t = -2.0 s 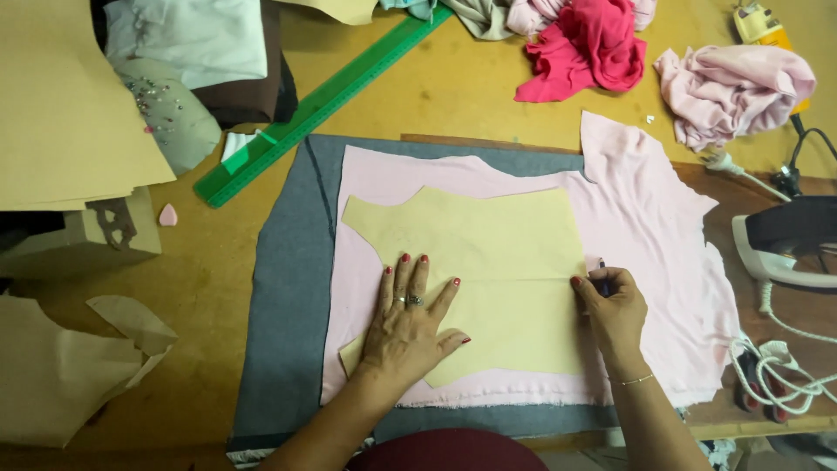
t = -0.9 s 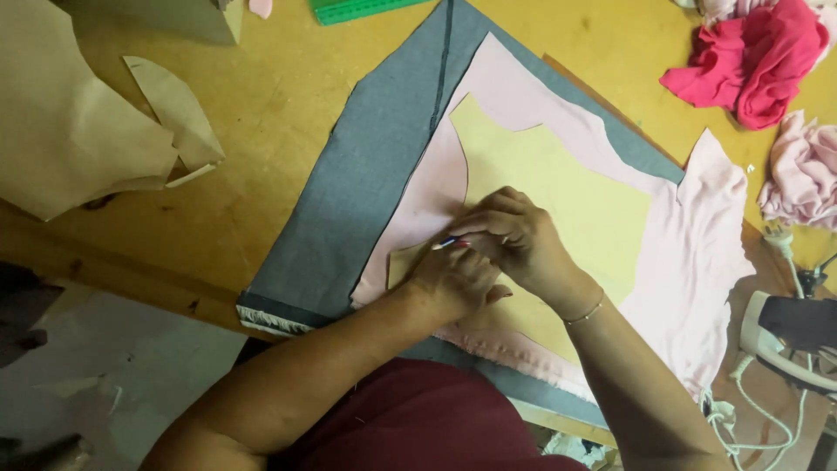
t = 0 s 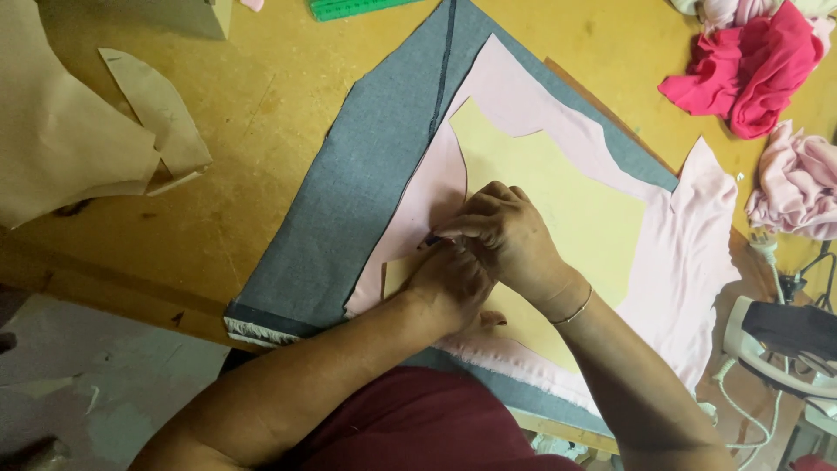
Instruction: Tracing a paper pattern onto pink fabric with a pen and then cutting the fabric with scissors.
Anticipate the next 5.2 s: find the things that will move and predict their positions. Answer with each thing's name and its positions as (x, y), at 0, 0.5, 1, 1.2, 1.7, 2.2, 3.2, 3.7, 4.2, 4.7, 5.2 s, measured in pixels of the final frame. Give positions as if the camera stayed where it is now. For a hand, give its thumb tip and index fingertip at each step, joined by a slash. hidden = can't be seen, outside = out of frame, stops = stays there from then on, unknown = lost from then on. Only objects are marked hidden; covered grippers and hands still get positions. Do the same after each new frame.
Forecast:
short blue pencil: (433, 239) (425, 247) (453, 232) (458, 225) (466, 208) (470, 158) (542, 136) (521, 140) (522, 190) (482, 344) (532, 276)
brown paper pattern with deep neckline: (543, 229) (550, 234) (562, 228) (575, 232) (532, 272) (527, 246) (523, 249) (516, 247) (506, 253) (531, 247) (532, 248)
left hand: (499, 315)/(467, 283) (499, 317)/(469, 283) (502, 322)/(498, 257) (500, 320)/(504, 251) (500, 325)/(512, 247) (504, 319)/(518, 244) (511, 317)/(525, 243) (481, 295)/(497, 178) (483, 290)/(497, 176) (490, 285)/(502, 170) (489, 292)/(501, 180)
right hand: (454, 237)/(437, 233) (441, 244)/(427, 240) (471, 227)/(457, 223) (475, 219)/(462, 214) (472, 204)/(461, 201) (474, 148)/(468, 151) (549, 146)/(549, 144) (524, 149)/(527, 140) (532, 197)/(531, 192) (493, 352)/(485, 338) (533, 281)/(535, 270)

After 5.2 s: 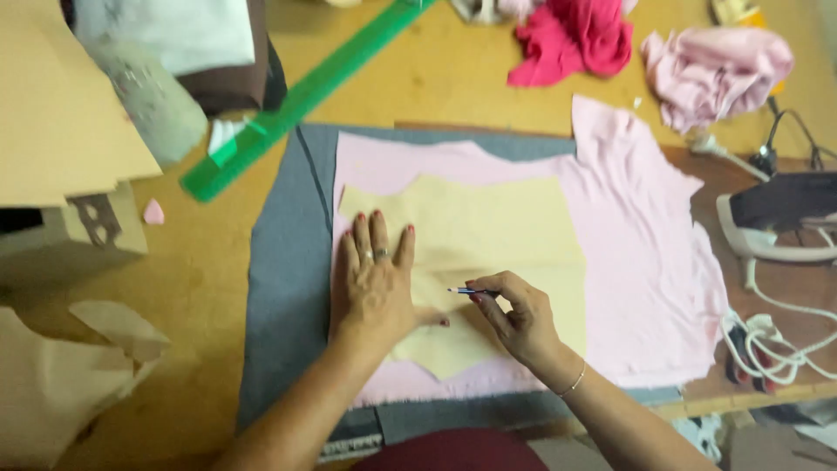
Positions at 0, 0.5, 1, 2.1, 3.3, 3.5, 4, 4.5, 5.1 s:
short blue pencil: (468, 290) (377, 190) (368, 191) (422, 183) (377, 362) (374, 361) (401, 350) (428, 354) (463, 377)
brown paper pattern with deep neckline: (464, 266) (454, 274) (450, 276) (451, 267) stops
left hand: (450, 321)/(408, 227) (451, 319)/(408, 235) (447, 312)/(407, 242) (450, 324)/(406, 223) (445, 305)/(410, 220) stops
right hand: (472, 295)/(468, 285) (384, 195)/(377, 185) (381, 200)/(376, 192) (439, 185)/(430, 180) (388, 360)/(378, 357) (384, 360)/(375, 355) (412, 350)/(407, 346) (439, 357)/(435, 352) (468, 385)/(460, 372)

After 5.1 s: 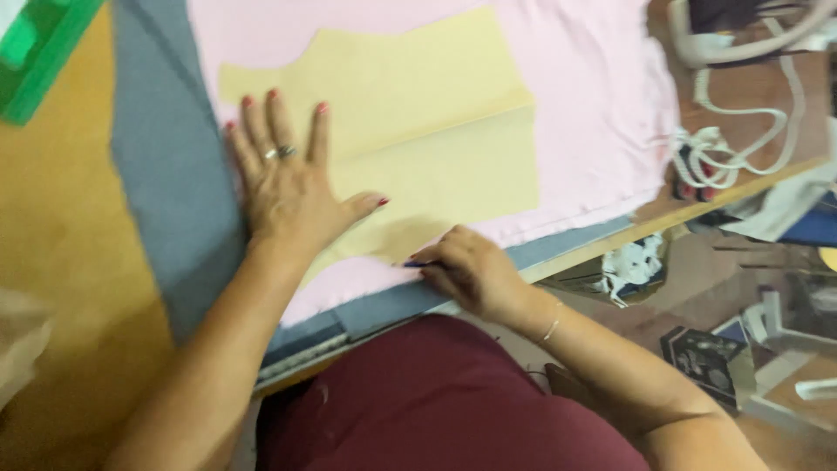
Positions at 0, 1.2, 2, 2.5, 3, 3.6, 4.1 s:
short blue pencil: (416, 264) (471, 125) (505, 88) (526, 66) (494, 22) (513, 77) (531, 131)
brown paper pattern with deep neckline: (386, 147) (381, 143) (414, 128) (389, 148) (394, 142) (379, 149) (375, 148)
left hand: (385, 197)/(321, 100) (374, 202)/(315, 106) (502, 96)/(483, 63) (496, 156)/(487, 96) (521, 155)/(488, 39) (514, 156)/(501, 48) (515, 153)/(502, 49)
right hand: (423, 271)/(412, 260) (481, 123)/(478, 122) (475, 122)/(480, 120) (529, 76)/(530, 66) (498, 33)/(499, 20) (518, 94)/(519, 89) (533, 148)/(534, 143)

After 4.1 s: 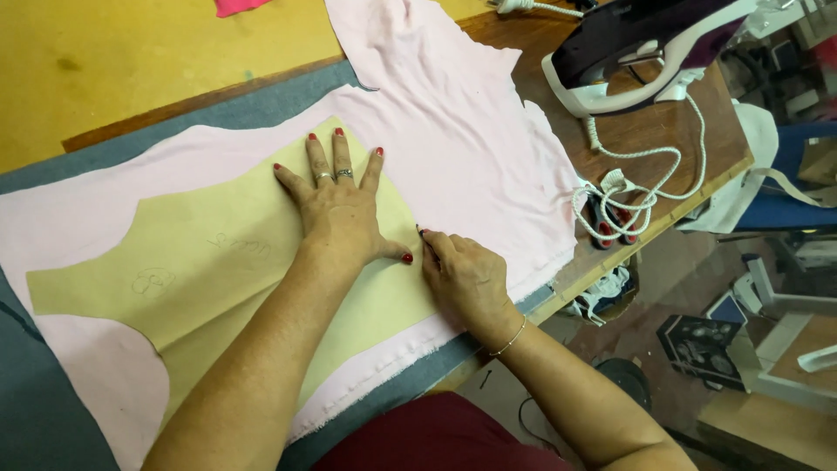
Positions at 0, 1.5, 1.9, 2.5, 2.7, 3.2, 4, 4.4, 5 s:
short blue pencil: (421, 232) (466, 190) (452, 232) (427, 303) (422, 388) (153, 413) (290, 414) (359, 414) (547, 324)
brown paper pattern with deep neckline: (249, 294) (281, 263) (296, 218) (275, 467) outside outside (183, 377) (275, 388) (455, 274)
brown paper pattern with shallow neckline: hidden hidden hidden outside outside outside outside outside (25, 397)
left hand: (408, 258)/(374, 155) (252, 425)/(239, 407) outside outside outside outside outside unknown
right hand: (426, 249)/(427, 243) (431, 197)/(441, 185) unknown

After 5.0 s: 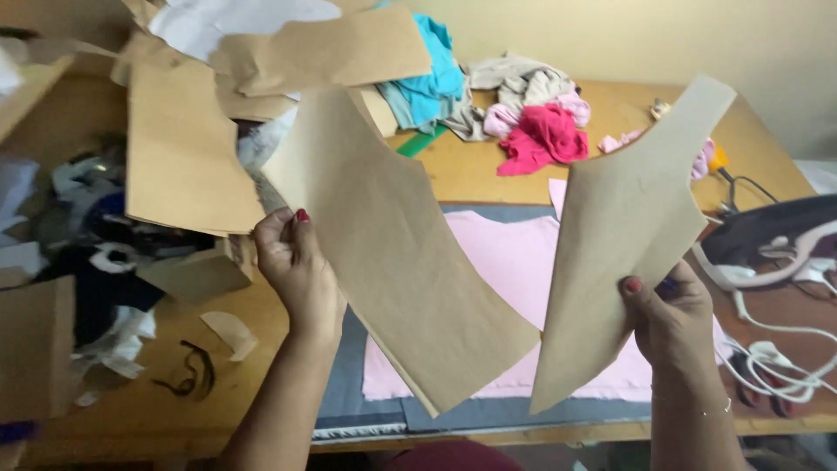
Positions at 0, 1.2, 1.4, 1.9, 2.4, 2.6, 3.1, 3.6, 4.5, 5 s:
short blue pencil: (670, 281) (474, 282) (439, 293) (504, 263) (482, 278) (472, 285) (559, 293) (511, 295) (442, 299) (448, 298)
brown paper pattern with deep neckline: (621, 242) (440, 249) (408, 245) (328, 264) (292, 296) (289, 293) (384, 301) (386, 303) (358, 251) (378, 253)
brown paper pattern with shallow neckline: (399, 255) (412, 254) (398, 258) (456, 270) (420, 268) (431, 279) (510, 254) (451, 279) (414, 283) hidden
left hand: (298, 218)/(294, 214) (444, 289)/(450, 278) (410, 290)/(416, 284) (320, 299)/(316, 302) (295, 293)/(277, 318) (296, 302)/(272, 332) (382, 257)/(365, 287) (374, 261)/(358, 290) (379, 254)/(371, 245) (363, 240)/(359, 239)
right hand: (633, 280)/(637, 259) (459, 321)/(455, 280) (427, 334)/(422, 291) (462, 304)/(502, 265) (401, 325)/(421, 303) (454, 295)/(466, 287) (534, 284)/(540, 283) (482, 292)/(483, 287) (416, 306)/(420, 299) (423, 305)/(431, 286)

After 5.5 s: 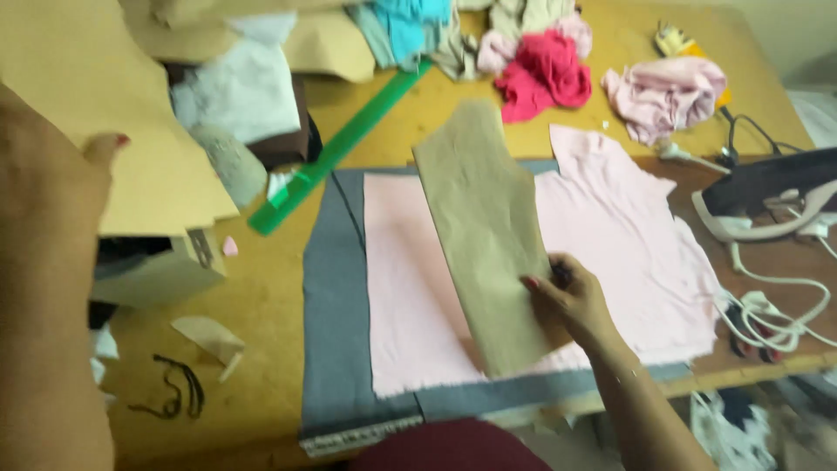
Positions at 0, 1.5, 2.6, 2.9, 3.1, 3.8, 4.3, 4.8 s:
short blue pencil: (560, 272) (507, 259) (421, 241) (443, 237) (480, 243) (566, 236) (639, 230) (442, 279)
brown paper pattern with deep neckline: (490, 242) (549, 240) stops
long folded brown paper pattern: (111, 124) (427, 266) (407, 245) (407, 245) (407, 245) (407, 245) hidden hidden
brown paper pattern with attached curved piece: outside outside outside outside outside outside (446, 225) (424, 250)
left hand: (128, 147)/outside (404, 315)/(379, 281) (397, 304)/(392, 264) (397, 307)/(393, 268) (389, 279)/(378, 261) outside (398, 258)/(397, 253) (396, 294)/(398, 287)
right hand: (529, 279)/(536, 270) (501, 258)/(499, 254) (404, 247)/(406, 244) (434, 235)/(434, 234) (467, 236)/(460, 238) (499, 241)/(493, 243) (629, 225)/(624, 223) (426, 279)/(429, 275)

